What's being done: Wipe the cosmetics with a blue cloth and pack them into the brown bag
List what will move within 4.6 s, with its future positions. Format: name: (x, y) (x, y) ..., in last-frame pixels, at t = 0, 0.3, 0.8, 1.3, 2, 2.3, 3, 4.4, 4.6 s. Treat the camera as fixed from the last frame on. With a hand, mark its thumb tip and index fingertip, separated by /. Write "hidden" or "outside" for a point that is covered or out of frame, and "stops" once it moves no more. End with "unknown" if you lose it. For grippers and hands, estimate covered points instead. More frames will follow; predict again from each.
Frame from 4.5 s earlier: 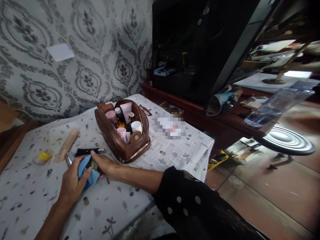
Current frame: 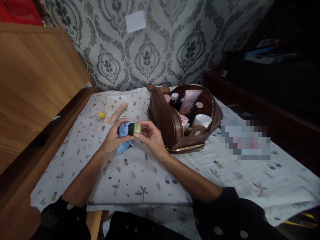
blue cloth: (123, 135) (122, 137) (120, 136) (119, 138) (116, 139) (116, 139) (117, 137) (123, 138) (122, 134)
small jar with dark green lid: (134, 129) (133, 131) (133, 132) (132, 134) (129, 136) (129, 136) (129, 135) (132, 136) (132, 138)
left hand: (135, 137)/(131, 123) (132, 140)/(131, 124) (131, 142)/(131, 122) (128, 142)/(132, 124) (125, 144)/(130, 125) (124, 144)/(129, 124) (125, 142)/(130, 125) (125, 125)/(126, 132) (124, 121)/(123, 131)
right hand: (133, 135)/(139, 125) (131, 138)/(139, 127) (129, 142)/(139, 128) (128, 144)/(139, 129) (130, 145)/(136, 131) (129, 145)/(136, 131) (128, 146)/(136, 131) (130, 144)/(131, 128) (128, 147)/(128, 129)

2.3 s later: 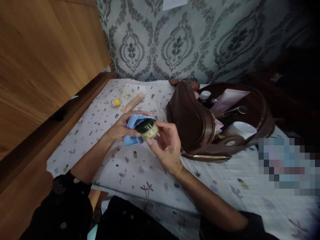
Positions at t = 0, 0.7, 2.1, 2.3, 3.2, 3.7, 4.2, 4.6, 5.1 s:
blue cloth: (133, 129) (134, 127) (139, 129) (138, 125) (190, 131) (192, 132) (147, 121) (125, 122) (133, 122)
small jar with dark green lid: (147, 129) (147, 128) (148, 129) (147, 132) (208, 97) (206, 102) (204, 106) stops
left hand: (141, 136)/(149, 115) (142, 134)/(149, 117) (144, 116)/(141, 124) (144, 111)/(139, 122) (179, 126)/(217, 118) (177, 127)/(216, 116) (149, 114)/(156, 108) (131, 108)/(127, 110) (135, 118)/(136, 115)
right hand: (146, 139)/(156, 125) (144, 139)/(156, 125) (145, 137)/(149, 121) (142, 140)/(146, 121) (212, 100)/(207, 90) (206, 108)/(199, 102) unknown

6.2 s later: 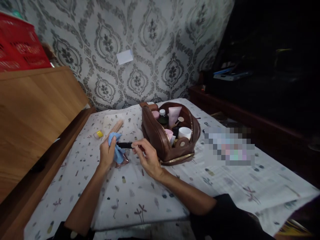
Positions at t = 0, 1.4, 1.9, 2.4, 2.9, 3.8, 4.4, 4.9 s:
blue cloth: (115, 147) (99, 138) (100, 143) (102, 148) (103, 153) (127, 154) (126, 162) (125, 162)
small jar with yellow lid: (98, 135) (98, 135) (100, 139) (101, 145) (106, 148) (132, 150) (129, 149) (133, 150)
left hand: (115, 137)/(118, 139) (101, 134)/(100, 135) (104, 134)/(102, 135) (102, 141)/(101, 138) (111, 150)/(107, 143) (133, 153)/(132, 143) (123, 147)/(125, 148) unknown
right hand: (136, 147)/(132, 147) (134, 159)/(133, 157) (133, 159)/(134, 155) (135, 156)/(132, 154) (131, 154)/(130, 150) (137, 144)/(133, 147) (126, 157)/(128, 147) (125, 161)/(126, 149)

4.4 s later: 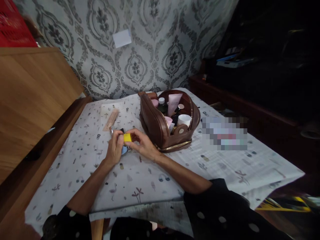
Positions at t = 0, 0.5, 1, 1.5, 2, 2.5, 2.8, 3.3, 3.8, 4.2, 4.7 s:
blue cloth: (124, 149) (123, 150) (122, 150) (121, 151) (121, 151) (116, 146) (129, 142) (123, 148) (123, 145) (119, 137) hidden
small jar with yellow lid: (126, 137) (129, 139) (132, 137) (126, 137) (126, 140) (128, 139) (127, 142) (124, 148) (124, 147) (123, 140) (149, 116)
right hand: (124, 144)/(126, 135) (123, 148)/(123, 137) (125, 144)/(129, 137) (125, 144)/(128, 135) (127, 135)/(128, 143) (123, 142)/(128, 138) (122, 148)/(126, 142) (123, 138)/(125, 150) (121, 157)/(124, 143) (121, 155)/(123, 130) (143, 127)/(149, 108)

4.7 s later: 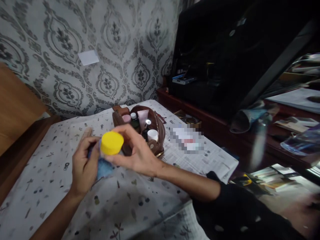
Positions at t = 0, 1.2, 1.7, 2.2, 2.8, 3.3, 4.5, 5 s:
blue cloth: hidden (129, 147) (129, 148) (81, 154) (88, 167) (103, 168) (67, 163) (93, 159)
black tube with silver cap: (96, 158) (96, 158) (96, 158) (96, 158) (95, 163) (108, 163) (86, 169) (90, 148)
small jar with yellow lid: (112, 145) (138, 131) (138, 133) (138, 133) (138, 133) (138, 133) (138, 133) hidden
right hand: (104, 159)/(112, 135) (138, 135)/(139, 130) (139, 133)/(140, 133) (137, 128)/(135, 132) (97, 174)/(100, 165) (95, 165)/(101, 166) (93, 180)/(96, 175) (94, 170)/(99, 165)

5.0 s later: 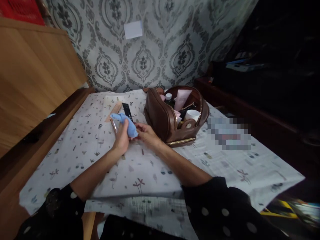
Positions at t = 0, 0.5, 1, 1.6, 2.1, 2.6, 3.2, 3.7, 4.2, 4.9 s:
blue cloth: (127, 125) (118, 121) (108, 117) (112, 120) (112, 120) (109, 118) (109, 118) (127, 130) (119, 125) (114, 125)
black tube with silver cap: (128, 113) (121, 112) (118, 127) (121, 127) (121, 125) (118, 124) (118, 122) (129, 112) (125, 123) (122, 129)
right hand: (129, 131)/(131, 131) (127, 133)/(128, 133) (123, 138)/(124, 142) (121, 144)/(131, 139) (120, 141)/(128, 140) (122, 134)/(124, 140) (123, 138)/(126, 142) (126, 134)/(132, 136) (126, 141)/(132, 141) (125, 142)/(129, 144)

